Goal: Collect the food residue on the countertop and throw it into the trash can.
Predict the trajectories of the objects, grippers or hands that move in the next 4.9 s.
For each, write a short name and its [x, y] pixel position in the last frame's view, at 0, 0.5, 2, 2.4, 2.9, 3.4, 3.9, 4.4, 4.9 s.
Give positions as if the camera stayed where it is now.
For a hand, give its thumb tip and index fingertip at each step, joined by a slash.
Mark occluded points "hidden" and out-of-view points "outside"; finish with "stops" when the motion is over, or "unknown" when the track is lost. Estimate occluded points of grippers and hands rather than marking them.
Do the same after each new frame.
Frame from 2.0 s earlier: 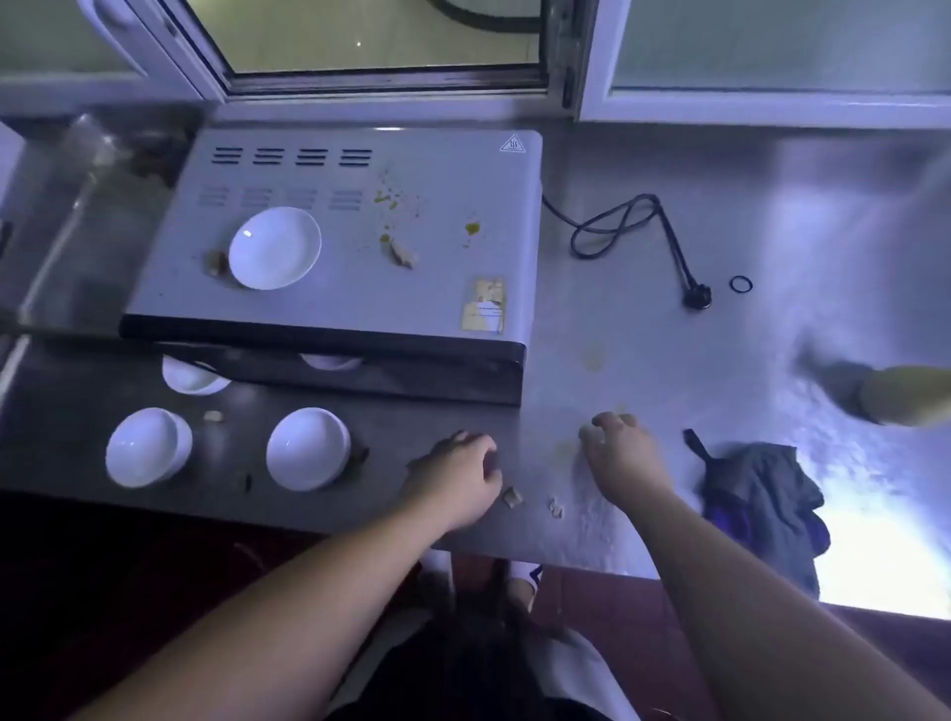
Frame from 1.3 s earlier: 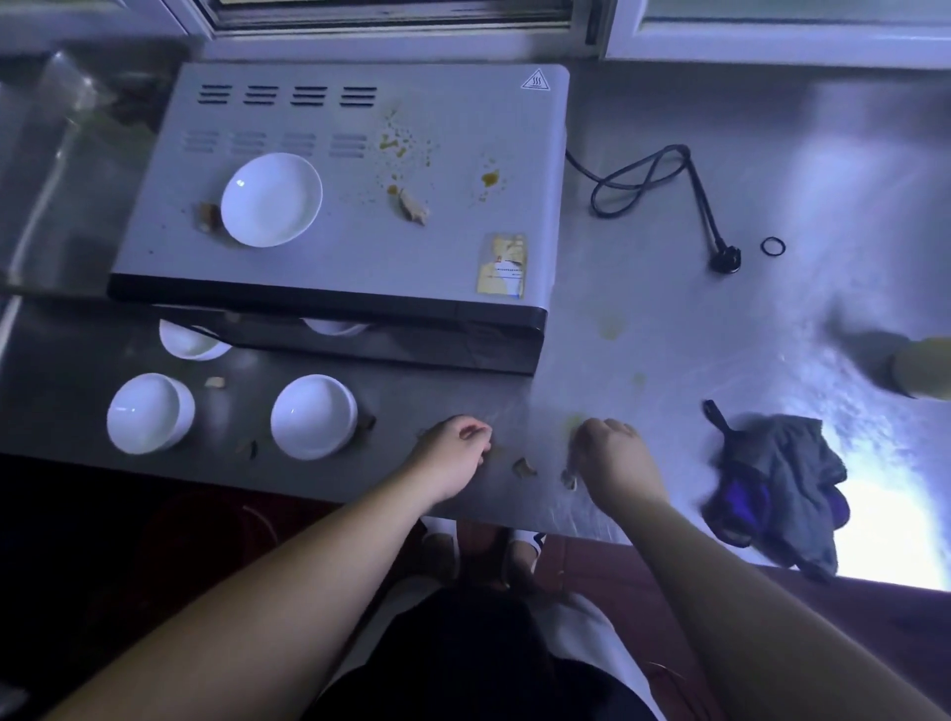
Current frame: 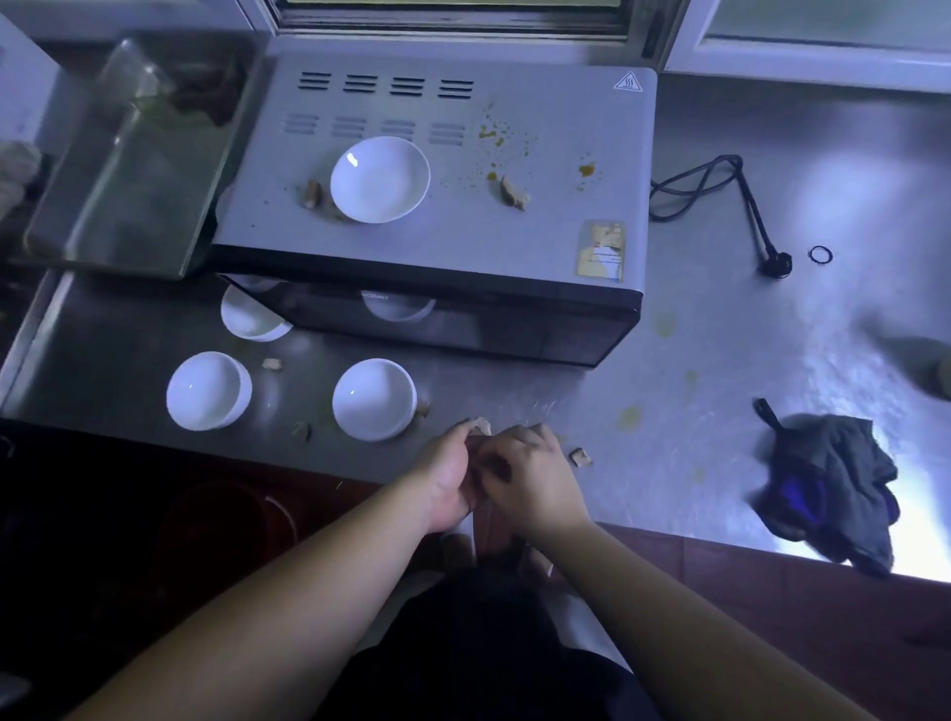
handful of food scraps: hidden [437, 481] hidden hidden hidden [360, 486] [361, 439] [360, 421] [364, 396]
left hand: [476, 425]/[493, 440] [436, 441]/[459, 468] [375, 459]/[388, 472] [361, 463]/[376, 483] [364, 460]/[373, 477] [362, 453]/[378, 471] [358, 411]/[385, 425] [367, 399]/[368, 410] [377, 376]/[369, 380]
right hand: [492, 470]/[480, 464] [584, 457]/[585, 442] [468, 428]/[469, 427] [426, 419]/[428, 416] [444, 419]/[446, 418] [437, 421]/[445, 424] [366, 449]/[358, 431] [360, 436]/[353, 421] [421, 336]/[410, 323]

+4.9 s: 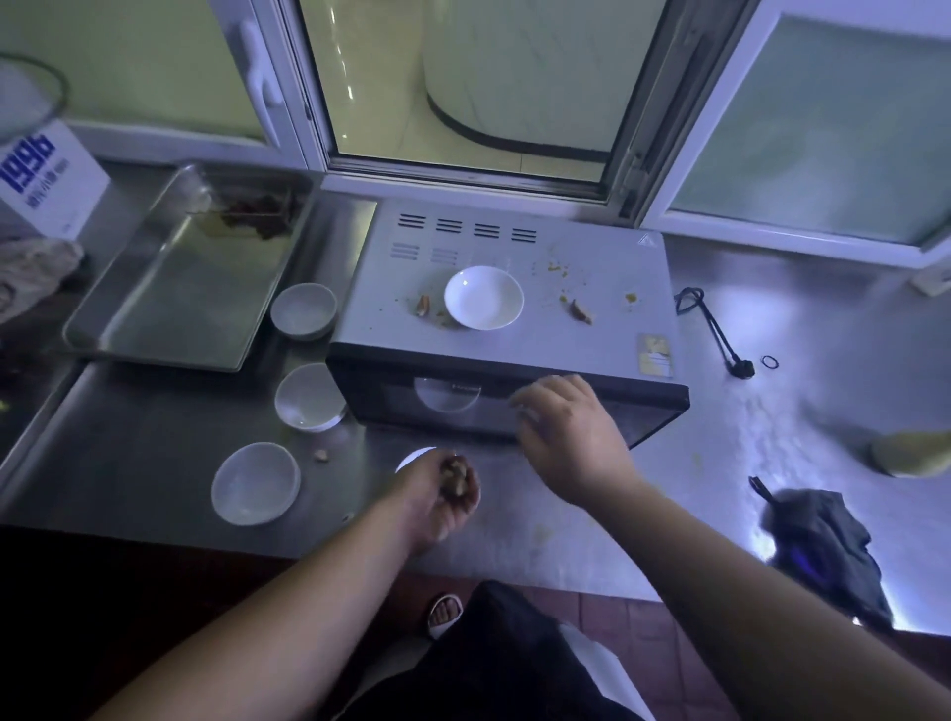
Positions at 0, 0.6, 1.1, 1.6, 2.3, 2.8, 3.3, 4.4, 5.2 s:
handful of food scraps: [455, 477] [460, 467] [427, 457] [347, 450] [300, 423] [260, 435] hidden [222, 499] [163, 474]
pale and brown food scrap: [580, 312] [582, 305] [479, 269] hidden hidden hidden hidden hidden hidden
left hand: [464, 459]/[462, 462] [471, 447]/[471, 450] [438, 436]/[443, 432] [360, 434]/[364, 432] [314, 416]/[310, 409] [287, 424]/[286, 411] [280, 435]/[290, 430] [237, 477]/[238, 477] [181, 457]/[176, 456]
right hand: [532, 420]/[521, 410] [587, 307]/[579, 311] [489, 268]/[481, 265] [417, 295]/[415, 290] [412, 311]/[408, 309] [250, 436]/[255, 418] [237, 469]/[235, 461] [349, 523]/[347, 509] [311, 450]/[322, 458]

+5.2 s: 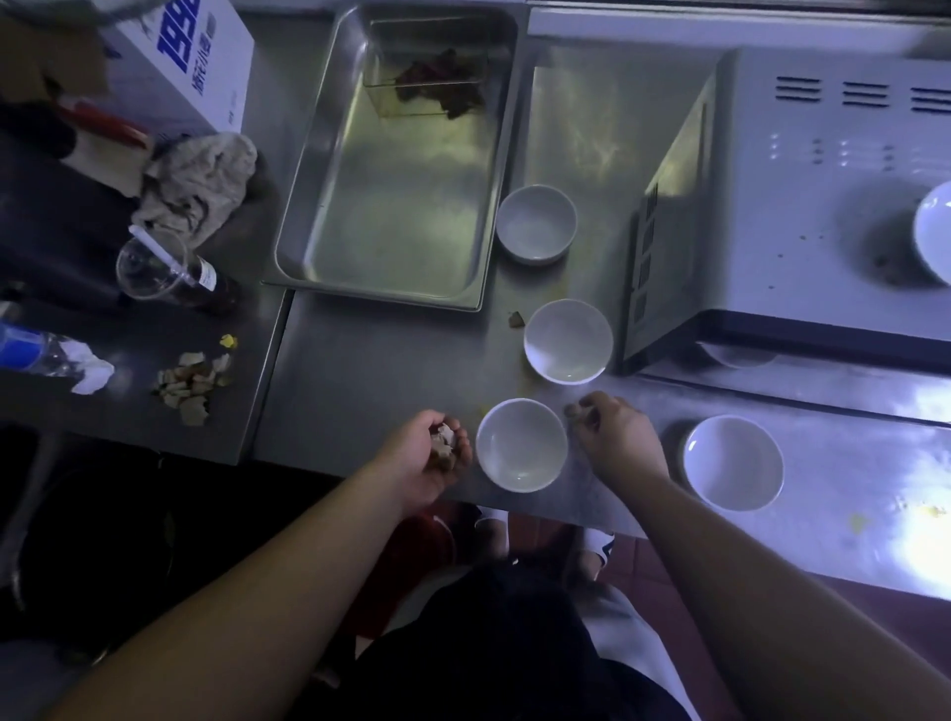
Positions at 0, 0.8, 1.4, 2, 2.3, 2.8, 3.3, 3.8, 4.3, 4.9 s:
handful of food scraps: [443, 443] [450, 431] [441, 409] [454, 421] [429, 446] [398, 421] [391, 406] stops
left hand: [450, 420]/[457, 426] [458, 406]/[463, 415] [453, 389]/[453, 396] [455, 398]/[455, 407] [433, 422]/[426, 426] [405, 400]/[400, 400] [401, 388]/[396, 387] [403, 384]/[405, 388] [394, 387]/[396, 392] [398, 390]/[400, 396]
right hand: [578, 411]/[585, 418] [561, 406]/[565, 411] [442, 430]/[437, 418] [507, 400]/[492, 387] [525, 387]/[509, 378] [487, 390]/[481, 390] [483, 386]/[481, 381] [521, 314]/[523, 310] [533, 312]/[529, 312] [528, 311]/[523, 313]

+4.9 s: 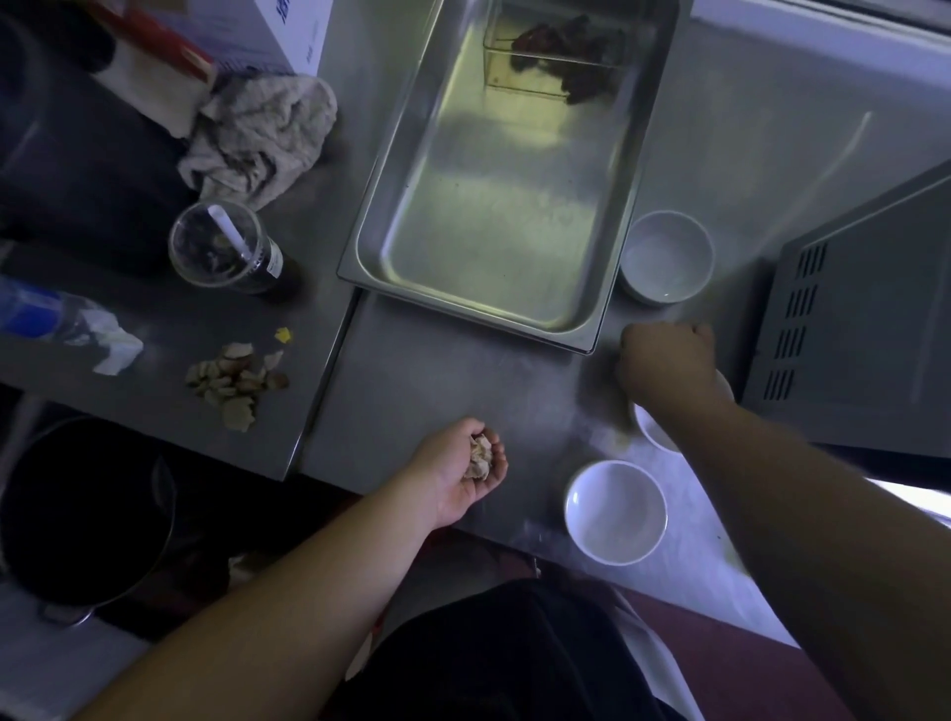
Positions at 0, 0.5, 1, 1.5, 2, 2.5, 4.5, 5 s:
handful of food scraps: [478, 456] [508, 443] [508, 443] [507, 443] [471, 530] outside hidden hidden
left hand: [484, 429]/[493, 442] [523, 415]/[532, 418] [539, 424]/[544, 427] [507, 404]/[527, 414] [469, 495]/[481, 500] [358, 706]/[377, 718] unknown
right hand: [644, 360]/[636, 360] [537, 416]/[540, 407] [516, 456]/[507, 432] [532, 440]/[523, 424] [561, 503]/[541, 487] [468, 655]/[465, 635] unknown

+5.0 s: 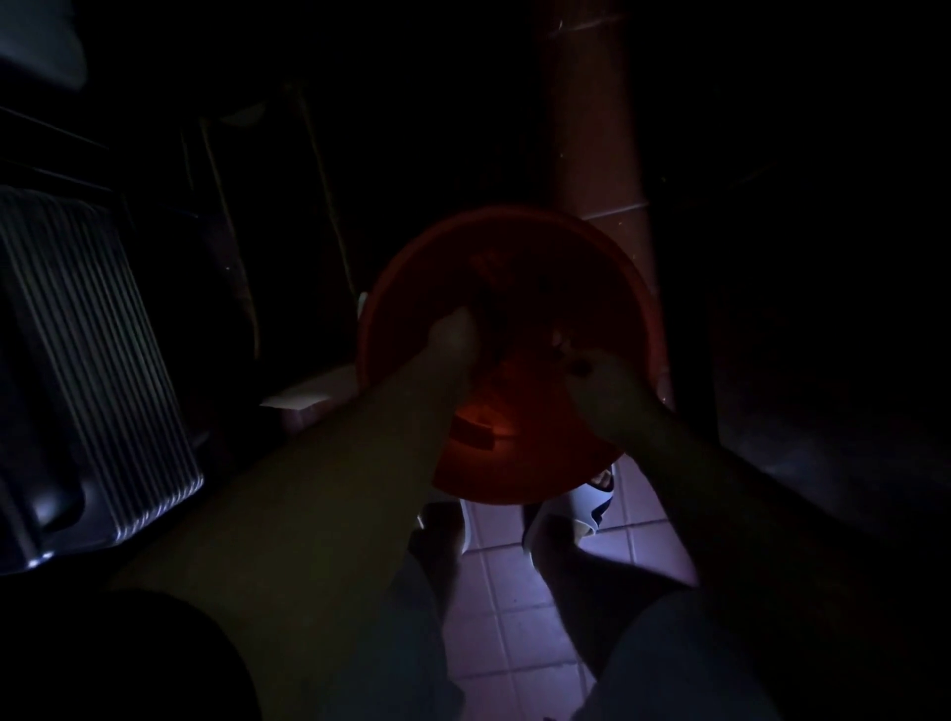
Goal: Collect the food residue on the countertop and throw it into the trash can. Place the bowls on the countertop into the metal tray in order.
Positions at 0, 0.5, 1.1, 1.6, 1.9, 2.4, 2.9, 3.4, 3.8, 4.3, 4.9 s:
right hand: [568, 373]/[559, 368] [588, 455]/[578, 439] unknown

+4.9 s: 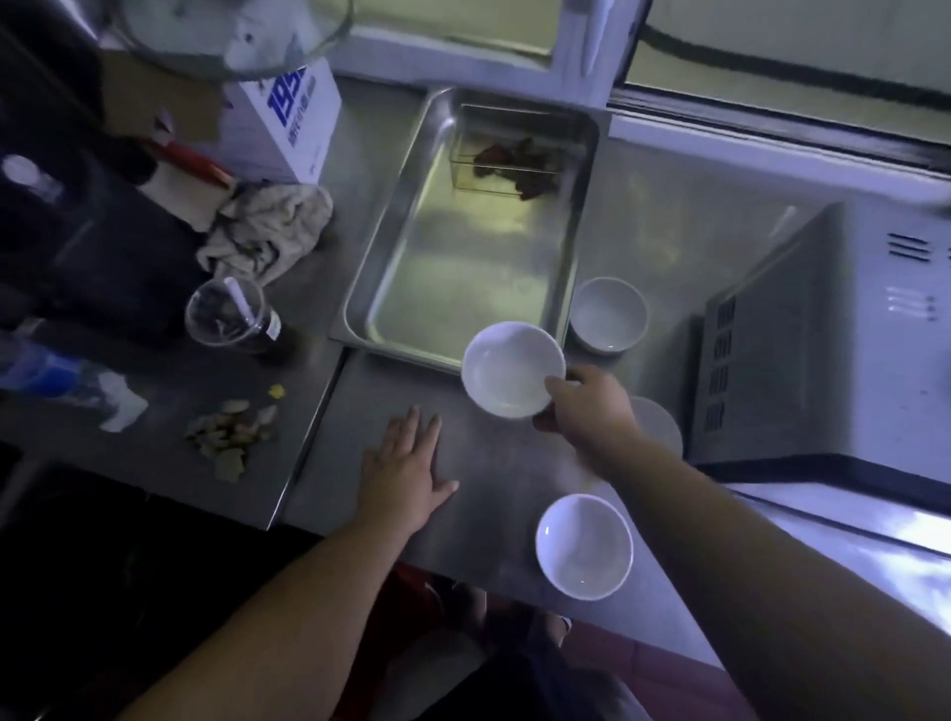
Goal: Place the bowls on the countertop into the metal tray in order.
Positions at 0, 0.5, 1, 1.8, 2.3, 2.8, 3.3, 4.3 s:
white bowl: [513, 369] [429, 306] [407, 312] stops
white bowl: [584, 546] [584, 546] [584, 546] [584, 546] [584, 546] [573, 535] [518, 379] [485, 331]
left hand: [457, 482]/[432, 415] [454, 479]/[426, 411] [452, 473]/[425, 416] [454, 473]/[432, 419] [484, 493]/[479, 442] [484, 492]/[481, 443] [467, 482]/[462, 432] [473, 463]/[465, 414]
right hand: [559, 387]/[546, 388] [466, 319]/[467, 309] [441, 320]/[443, 313] [505, 353]/[498, 345] [639, 526]/[629, 520] [622, 541]/[608, 532] [563, 395]/[548, 398] [514, 345]/[518, 342]

